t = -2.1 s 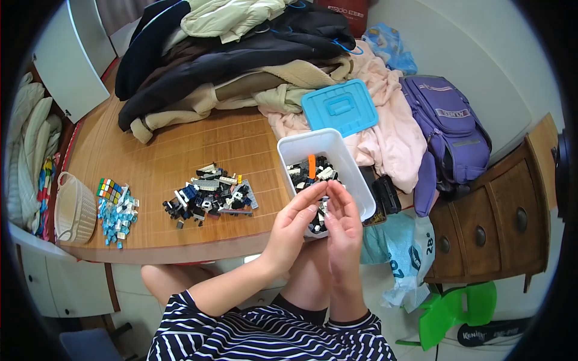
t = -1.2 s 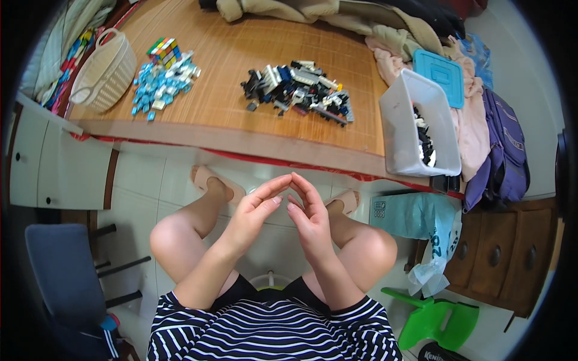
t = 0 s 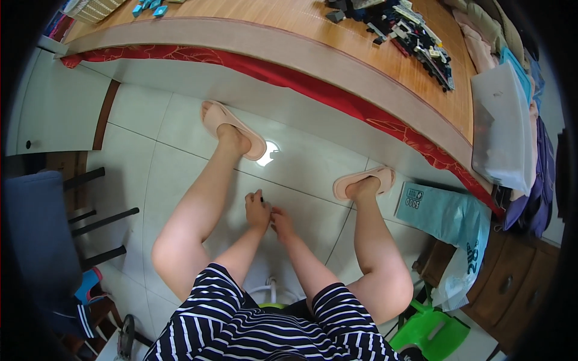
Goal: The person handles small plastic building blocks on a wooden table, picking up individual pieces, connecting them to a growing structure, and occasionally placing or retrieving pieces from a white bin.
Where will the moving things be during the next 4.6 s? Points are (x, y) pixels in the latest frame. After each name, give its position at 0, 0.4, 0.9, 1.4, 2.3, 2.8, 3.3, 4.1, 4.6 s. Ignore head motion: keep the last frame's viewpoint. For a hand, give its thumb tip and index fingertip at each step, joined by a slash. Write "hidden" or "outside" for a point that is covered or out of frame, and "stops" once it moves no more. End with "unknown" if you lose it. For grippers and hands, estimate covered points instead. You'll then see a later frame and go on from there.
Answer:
small black block: (262, 199) (262, 206) (263, 218) (263, 236) (331, 222) (409, 115) (390, 59) hidden hidden
left hand: (262, 203)/(256, 190) (262, 203)/(262, 198) (262, 204)/(260, 199) (251, 240)/(252, 236) (315, 227)/(323, 219) (392, 117)/(405, 105) (333, 52)/(327, 22) (353, 58)/(351, 32) (432, 116)/(438, 101)
right hand: (267, 214)/(268, 207) (270, 214)/(271, 207) (268, 208)/(264, 199) (261, 242)/(260, 234) (335, 226)/(334, 218) (414, 117)/(412, 111) (384, 62)/(382, 44) (441, 114)/(453, 84) (438, 143)/(456, 127)

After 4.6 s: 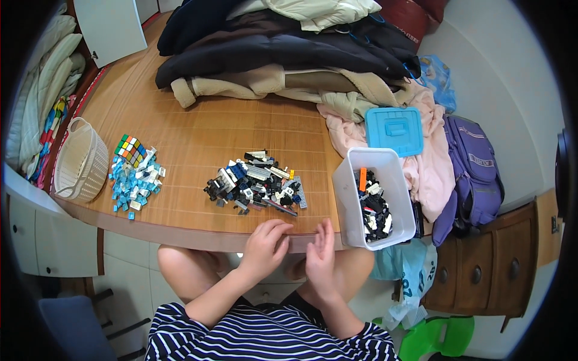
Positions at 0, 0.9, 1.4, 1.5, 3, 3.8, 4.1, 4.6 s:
bunch of dark red, blue and black blocks: (282, 207) (281, 205) (282, 210) (282, 211) (387, 216) (381, 214) stops
left hand: (283, 240)/(286, 228) (267, 222)/(266, 208) (277, 225)/(274, 208) (276, 227)/(274, 208) (387, 235)/(387, 206) (240, 228)/(236, 205) (235, 224)/(232, 205) (256, 220)/(255, 203)
right hand: (306, 244)/(323, 221) (284, 212)/(291, 190) (275, 227)/(283, 203) (275, 228)/(283, 203) (392, 234)/(409, 206) (277, 233)/(290, 206) (266, 231)/(282, 204) (256, 221)/(267, 199)

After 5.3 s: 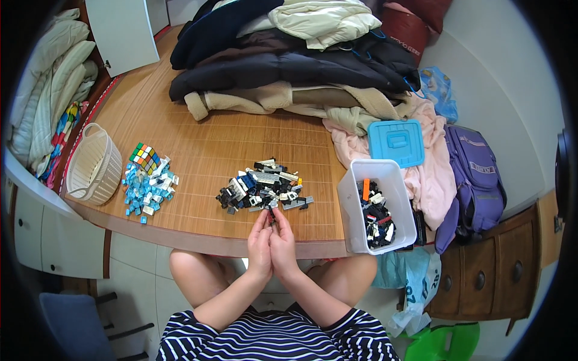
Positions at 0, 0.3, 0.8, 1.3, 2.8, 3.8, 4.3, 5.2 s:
long gray building plate: (297, 203) (297, 203) (297, 203) (297, 203) (297, 203) (297, 203) (282, 208) (284, 206)
bunch of black and red blocks: (271, 218) (274, 219) (271, 220) (299, 214) hidden hidden hidden hidden
left hand: (265, 229)/(265, 211) (265, 229)/(264, 213) (268, 230)/(266, 213) (289, 236)/(289, 205) (278, 227)/(277, 208) (259, 228)/(253, 207) (270, 223)/(271, 205) (269, 223)/(272, 210)
right hand: (265, 231)/(271, 209) (267, 234)/(273, 212) (266, 234)/(271, 213) (293, 240)/(302, 206) (300, 228)/(308, 206) (287, 226)/(299, 202) (270, 229)/(279, 213) (274, 222)/(272, 207)

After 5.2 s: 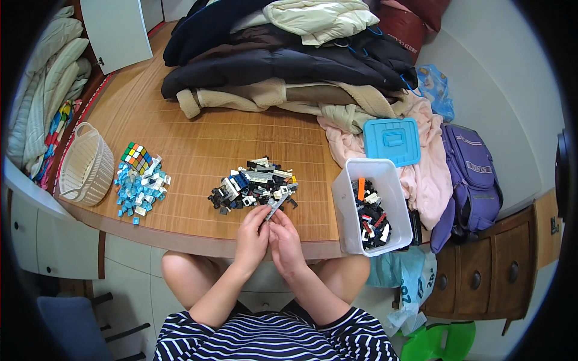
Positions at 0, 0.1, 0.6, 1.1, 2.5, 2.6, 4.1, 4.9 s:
long gray building plate: (277, 206) (276, 207) (279, 208) (356, 200) (373, 194) stops
left hand: (263, 223)/(266, 210) (263, 224)/(265, 210) (266, 227)/(268, 212) (339, 223)/(349, 206) (249, 282)/(257, 265) (244, 284)/(252, 268) (211, 259)/(210, 254) (218, 272)/(218, 268)
right hand: (267, 222)/(265, 207) (266, 224)/(264, 209) (272, 228)/(271, 210) (347, 233)/(351, 203) (264, 290)/(261, 261) (259, 293)/(256, 265) (215, 258)/(211, 253) (228, 274)/(223, 264)

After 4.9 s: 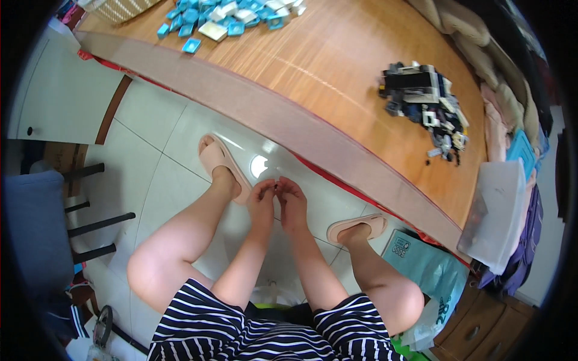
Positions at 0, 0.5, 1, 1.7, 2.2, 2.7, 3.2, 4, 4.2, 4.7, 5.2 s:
tiny black block: (275, 187) (365, 204) (423, 165) hidden hidden hidden hidden hidden hidden hidden hidden
bunch of small gray and black blocks: (444, 149) (444, 149) (444, 149) (424, 161) (425, 158) (418, 157) (421, 159) (528, 216) hidden hidden hidden
left hand: (265, 189)/(268, 183) (348, 245)/(368, 222) (423, 170)/(420, 132) (418, 171)/(415, 133) (424, 167)/(421, 134) (414, 164)/(410, 127) (419, 167)/(420, 134) (524, 232)/(528, 192) (527, 240)/(534, 218) (514, 237)/(521, 220) (422, 163)/(411, 129)
right hand: (278, 197)/(277, 180) (355, 245)/(375, 203) (441, 178)/(454, 153) (416, 172)/(426, 149) (418, 169)/(421, 146) (411, 169)/(418, 146) (410, 169)/(415, 147) (511, 238)/(523, 212) (516, 256)/(524, 235) (507, 257)/(522, 231) (437, 171)/(449, 153)

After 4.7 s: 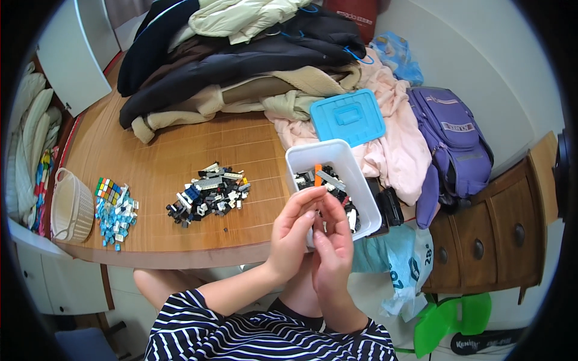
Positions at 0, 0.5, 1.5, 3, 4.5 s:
left hand: (304, 215)/(313, 191) (215, 231)/(210, 213) (229, 222)/(230, 209) (230, 221)/(231, 204) (278, 234)/(280, 203)
right hand: (312, 234)/(324, 196) (245, 217)/(250, 197) (239, 217)/(240, 199) (235, 221)/(238, 203) (280, 237)/(282, 205)

